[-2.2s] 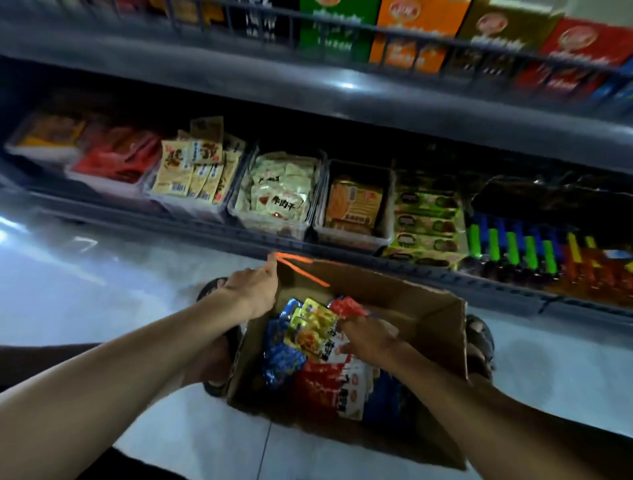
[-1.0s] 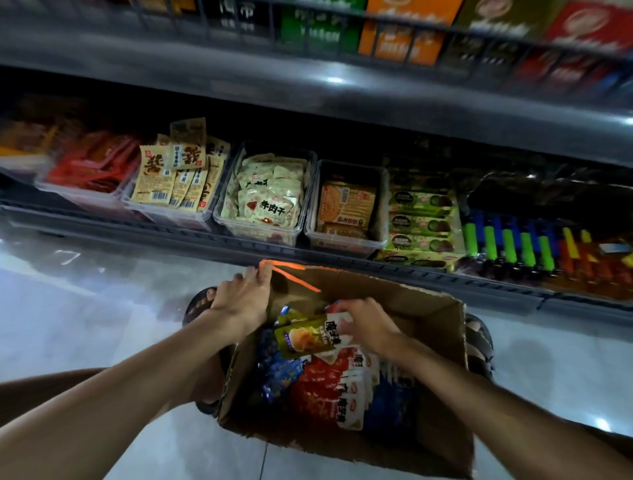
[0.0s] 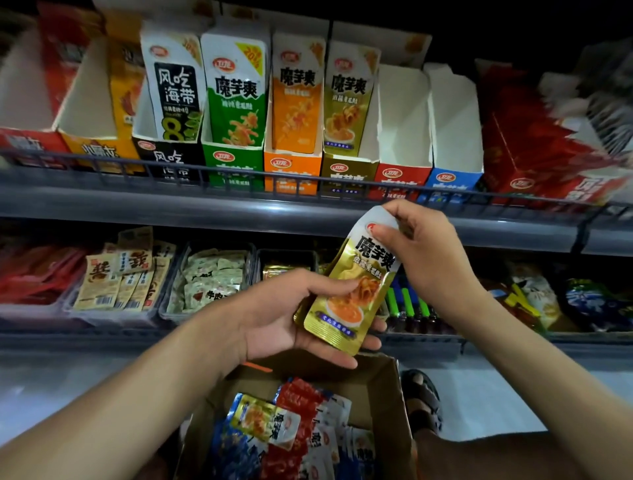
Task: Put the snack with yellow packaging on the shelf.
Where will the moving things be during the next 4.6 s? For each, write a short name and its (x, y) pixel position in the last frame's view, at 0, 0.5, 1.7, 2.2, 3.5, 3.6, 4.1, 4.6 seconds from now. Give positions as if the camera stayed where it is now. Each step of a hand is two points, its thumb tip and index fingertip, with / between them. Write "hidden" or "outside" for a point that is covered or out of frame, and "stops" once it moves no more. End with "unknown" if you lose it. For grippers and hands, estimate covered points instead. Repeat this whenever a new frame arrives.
bunch of yellow snack packets: (354, 281) (349, 279) (367, 226) (387, 57) (344, 123) (344, 122) (340, 120) (347, 117)
left hand: (358, 289)/(376, 303) (362, 300)/(361, 299) (365, 257)/(369, 251) (338, 163)/(331, 143) (334, 158)/(329, 156) (333, 158)/(329, 157) (332, 160)/(328, 161) (322, 170)/(323, 147)
right hand: (373, 223)/(368, 228) (367, 221)/(364, 217) (383, 206)/(379, 192) (396, 28)/(413, 14) (356, 99)/(339, 69) (354, 101)/(337, 67) (349, 120)/(342, 69) (360, 107)/(355, 96)

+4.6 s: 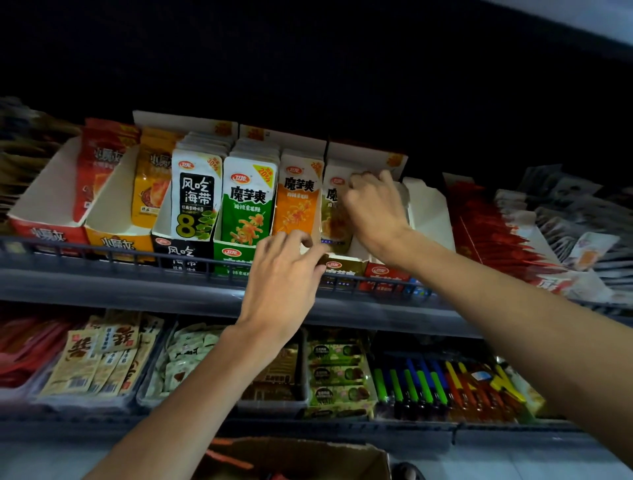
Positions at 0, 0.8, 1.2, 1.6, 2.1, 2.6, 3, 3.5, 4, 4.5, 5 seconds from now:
yellow snack packet: outside outside outside outside (264, 470) (355, 364) (395, 202) (354, 192) (339, 208) (335, 210) (342, 211)
left hand: (319, 266)/(320, 246) outside/(183, 445) outside/(168, 466) unknown
right hand: (351, 212)/(347, 202) outside outside unknown

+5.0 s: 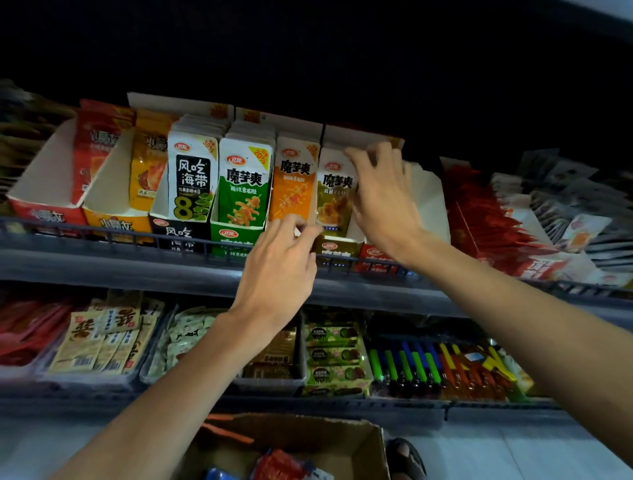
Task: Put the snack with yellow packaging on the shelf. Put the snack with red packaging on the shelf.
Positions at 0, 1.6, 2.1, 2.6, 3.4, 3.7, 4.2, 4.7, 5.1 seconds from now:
bunch of red snack packets: hidden hidden hidden (293, 455) (340, 376) (336, 366) (345, 326) (359, 315) (378, 300)

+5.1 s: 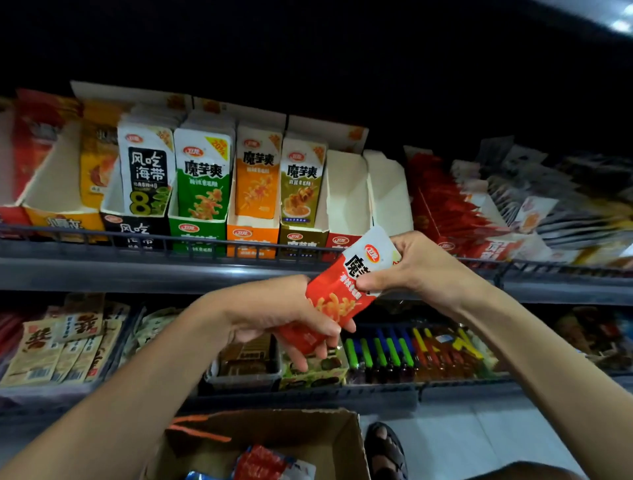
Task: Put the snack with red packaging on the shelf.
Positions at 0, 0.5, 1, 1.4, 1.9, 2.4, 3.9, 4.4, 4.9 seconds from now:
bunch of red snack packets: (339, 288) (404, 156) (359, 174) (343, 188) (340, 182) (343, 172) hidden hidden hidden
left hand: (344, 327)/(351, 323) (344, 222)/(340, 195) (341, 225)/(336, 225) (342, 225)/(335, 221) (341, 226)/(336, 224) (341, 225)/(337, 224) outside/(158, 428) unknown
right hand: (358, 283)/(355, 273) (417, 156)/(423, 150) (362, 167)/(374, 158) (343, 172)/(343, 150) (360, 161)/(352, 135) (332, 200)/(328, 195) outside outside outside

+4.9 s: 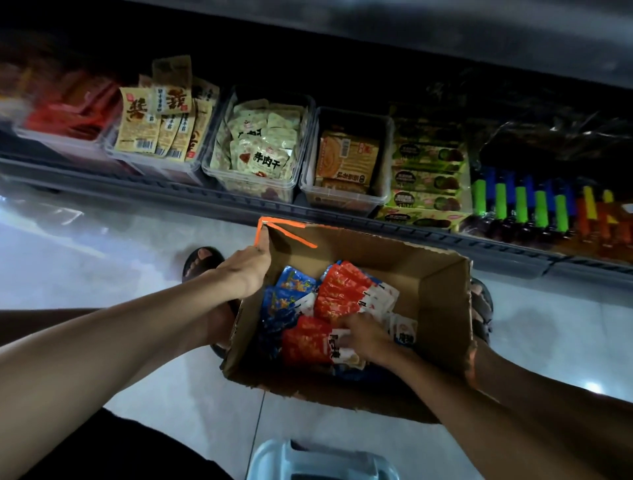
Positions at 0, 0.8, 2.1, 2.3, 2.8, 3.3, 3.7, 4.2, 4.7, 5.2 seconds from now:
bunch of red snack packets: (319, 343) (499, 188) (542, 115) (558, 85) (591, 92) (621, 75) (627, 78) (621, 44) outside hidden
left hand: (258, 258)/(255, 251) (456, 153)/(463, 149) (540, 158)/(519, 161) (543, 138)/(524, 141) (574, 154)/(539, 145) (575, 144)/(561, 140) (613, 124)/(581, 151) (592, 122)/(557, 131) outside outside
right hand: (338, 339)/(332, 329) (544, 178)/(511, 172) outside outside outside outside outside outside outside unknown

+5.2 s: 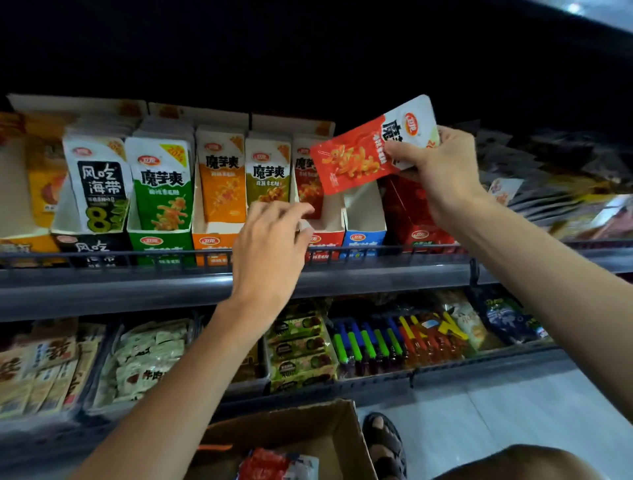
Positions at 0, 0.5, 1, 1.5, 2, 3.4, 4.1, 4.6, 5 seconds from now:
bunch of red snack packets: (374, 146) (330, 176) (312, 182) (308, 180) (309, 174) hidden hidden hidden (312, 213)
bunch of red snack packets: hidden hidden hidden hidden hidden outside outside outside (285, 429)
left hand: (310, 226)/(306, 203) (309, 228)/(305, 225) stops
right hand: (383, 148)/(390, 142) (334, 171)/(342, 161) (313, 176)/(313, 145) (327, 160)/(317, 133) (311, 188)/(315, 194) outside outside outside (303, 432)/(291, 414)

